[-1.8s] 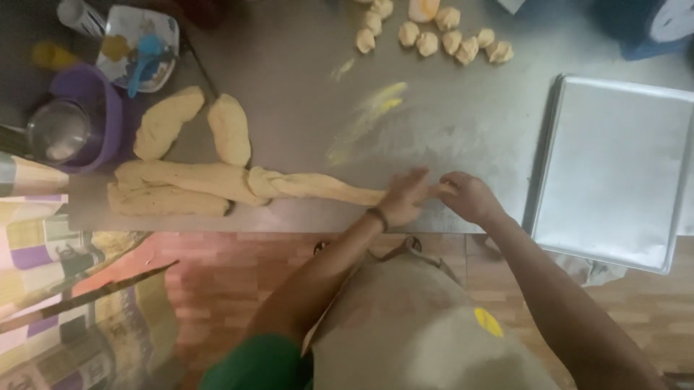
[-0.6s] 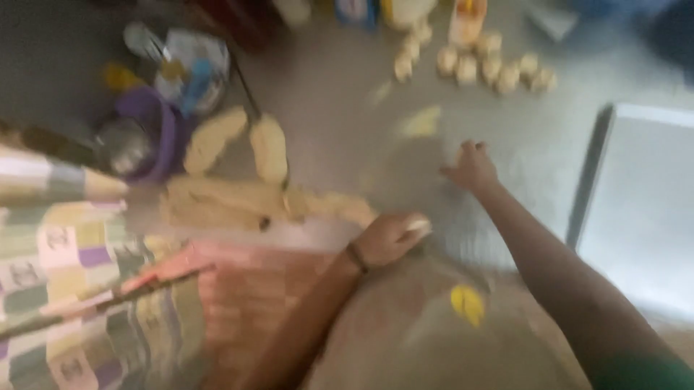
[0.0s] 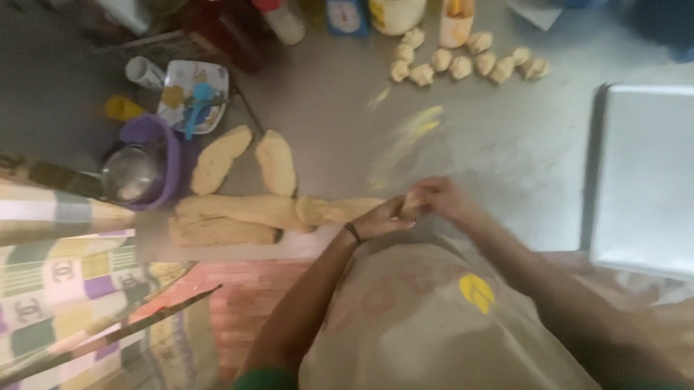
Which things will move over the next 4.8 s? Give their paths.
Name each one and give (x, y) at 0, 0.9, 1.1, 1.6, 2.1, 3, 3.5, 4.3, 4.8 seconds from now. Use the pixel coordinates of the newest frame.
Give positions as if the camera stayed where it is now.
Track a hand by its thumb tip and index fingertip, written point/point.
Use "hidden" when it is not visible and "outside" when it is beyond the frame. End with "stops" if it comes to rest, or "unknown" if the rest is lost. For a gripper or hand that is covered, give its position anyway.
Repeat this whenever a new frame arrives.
long twisted dough rope: (352, 210) (362, 202) (366, 206) (342, 213) (354, 208) (341, 215) (352, 210) (363, 210) (365, 207)
small dough ball: hidden (448, 145) (447, 91) (438, 76) stops
small dough ball: hidden hidden hidden hidden (421, 184) (463, 77) stops
small dough ball: hidden hidden hidden hidden hidden hidden (417, 177) (484, 88) (484, 88)
left hand: (410, 217)/(414, 189) (438, 214)/(439, 206) (415, 202)/(405, 167) (389, 226)/(403, 186) (430, 195)/(435, 192) (406, 220)/(413, 183) (428, 191)/(436, 178) (431, 232)/(435, 194) (435, 197)/(442, 184)
right hand: (413, 194)/(408, 194) (446, 160)/(455, 138) (455, 111)/(459, 85) (406, 213)/(399, 203) (423, 178)/(426, 175) (405, 209)/(402, 193) (425, 173)/(428, 172) (421, 205)/(416, 199) (429, 186)/(429, 179)

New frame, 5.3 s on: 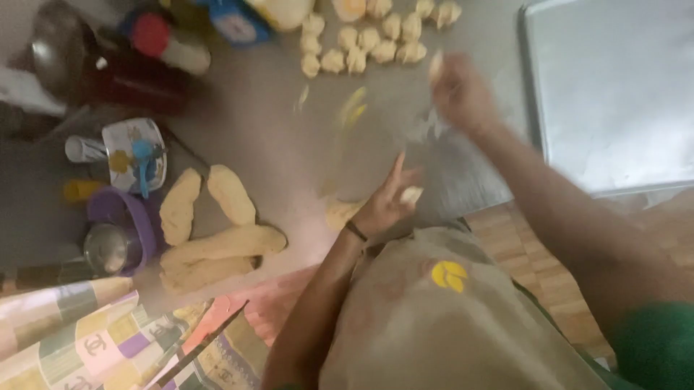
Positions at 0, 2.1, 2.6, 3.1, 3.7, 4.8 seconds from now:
long twisted dough rope: (345, 214) (398, 171) (399, 171) (408, 225) (300, 258) (318, 237)
small dough ball: (437, 68) (467, 44) stops
left hand: (414, 206)/(399, 155) (363, 141)/(343, 130) (355, 143)/(339, 136) unknown
right hand: (442, 78)/(439, 71) (417, 119)/(425, 100) (425, 132)/(440, 106) (435, 217)/(435, 197) (371, 211)/(368, 191) (372, 212)/(365, 202)

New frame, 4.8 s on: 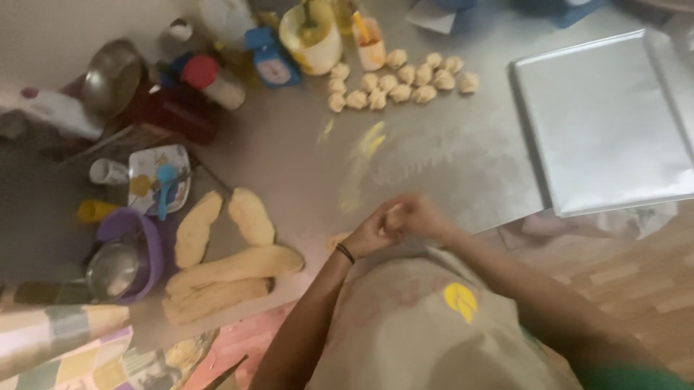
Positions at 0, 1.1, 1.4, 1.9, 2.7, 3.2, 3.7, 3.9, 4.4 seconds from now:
long twisted dough rope: (339, 241) (376, 211) (388, 221) (383, 203) (387, 206) (389, 207) (401, 230) (380, 228) (374, 251)
small dough ball: hidden hidden hidden (387, 200) (361, 114) stops
small dough ball: hidden hidden hidden hidden hidden (395, 203) (418, 160) (379, 119) (372, 114)
left hand: (401, 237)/(395, 200) (381, 215)/(369, 183) (395, 235)/(393, 208) (394, 208)/(396, 195) (382, 194)/(376, 176) (401, 211)/(401, 197) (403, 215)/(403, 208) (387, 217)/(368, 193) (387, 223)/(372, 178)
right hand: (392, 217)/(384, 209) (409, 137)/(415, 125) (392, 216)/(388, 216) (382, 200)/(381, 193) (383, 214)/(374, 208) (389, 202)/(389, 197) (405, 163)/(411, 143) (398, 142)/(399, 126) (381, 218)/(370, 198)

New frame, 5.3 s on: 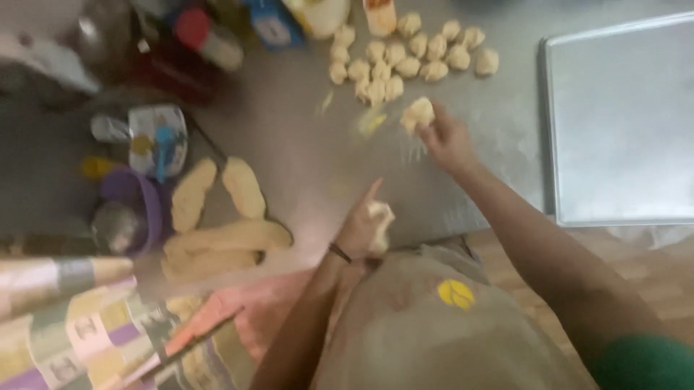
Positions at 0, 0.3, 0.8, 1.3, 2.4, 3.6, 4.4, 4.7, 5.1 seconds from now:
long twisted dough rope: (380, 223) (379, 219) (379, 213) (407, 212) (378, 175) hidden (384, 170) (363, 179) (384, 172)
small dough ball: (418, 114) (409, 77) stops
small dough ball: hidden hidden (389, 183) (453, 134) (447, 69) stops
left hand: (387, 204)/(379, 174) (383, 216)/(370, 171) (389, 203)/(392, 179) (420, 203)/(425, 193) (388, 184)/(394, 178) (364, 205)/(365, 152) (396, 179)/(393, 165) (366, 178)/(357, 149) (359, 198)/(361, 154)
right hand: (431, 115)/(431, 105) (373, 205)/(368, 197) (381, 192)/(378, 184) (437, 144)/(459, 123) (379, 176)/(379, 167) (361, 201)/(353, 171) (416, 121)/(433, 87) (386, 163)/(379, 147) (362, 201)/(354, 172)

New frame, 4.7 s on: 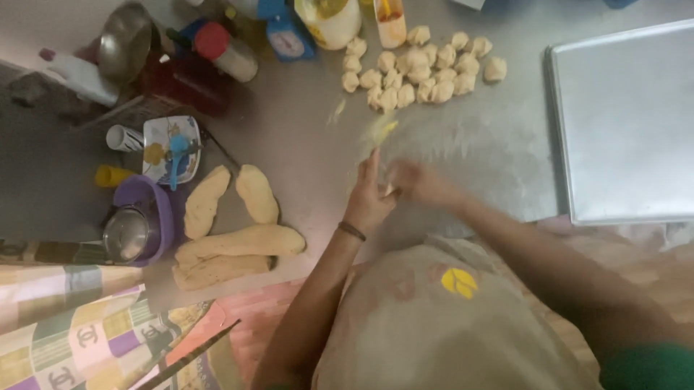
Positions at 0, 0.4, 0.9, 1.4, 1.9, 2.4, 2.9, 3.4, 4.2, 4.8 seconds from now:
long twisted dough rope: (387, 190) (407, 183) (432, 175) hidden hidden hidden hidden hidden hidden hidden
long thick dough log: (241, 241) (241, 241) (241, 241) (241, 241) (241, 241) (234, 233) (249, 247) (350, 203) (373, 157) (375, 166)
left hand: (390, 189)/(381, 161) (383, 208)/(386, 165) (420, 178)/(428, 190) (420, 214)/(426, 199) (189, 255)/(192, 246) (207, 235)/(197, 230) (196, 256)/(178, 236) (349, 208)/(354, 201) (380, 132)/(361, 117) (380, 140)/(357, 122)
right hand: (405, 176)/(398, 162) (385, 212)/(376, 184) (417, 174)/(427, 165) (485, 125)/(497, 92) (389, 221)/(390, 214) (276, 245)/(273, 223) (348, 232)/(341, 213) (364, 202)/(372, 189) (399, 132)/(406, 127) (419, 158)/(423, 144)

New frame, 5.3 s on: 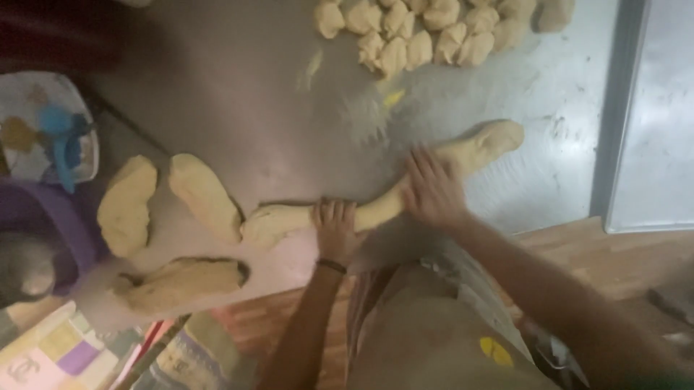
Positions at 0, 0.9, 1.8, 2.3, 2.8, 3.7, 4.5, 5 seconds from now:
long thick dough log: (382, 208) (393, 184) (412, 219) (418, 191) (416, 186) (431, 182) (381, 226) (380, 255)
left hand: (366, 236)/(352, 209) (293, 240)/(284, 235) (457, 252)/(443, 213) (410, 209)/(388, 178) (283, 223)/(275, 227) (399, 165)/(369, 138) (506, 236)/(524, 196) (531, 257)/(549, 208)
right hand: (402, 194)/(406, 161) (486, 118)/(500, 86) (437, 238)/(438, 208) (474, 164)/(483, 137) (506, 132)/(512, 106) (538, 160)/(549, 126) (544, 221)/(553, 192) (526, 255)/(520, 224)

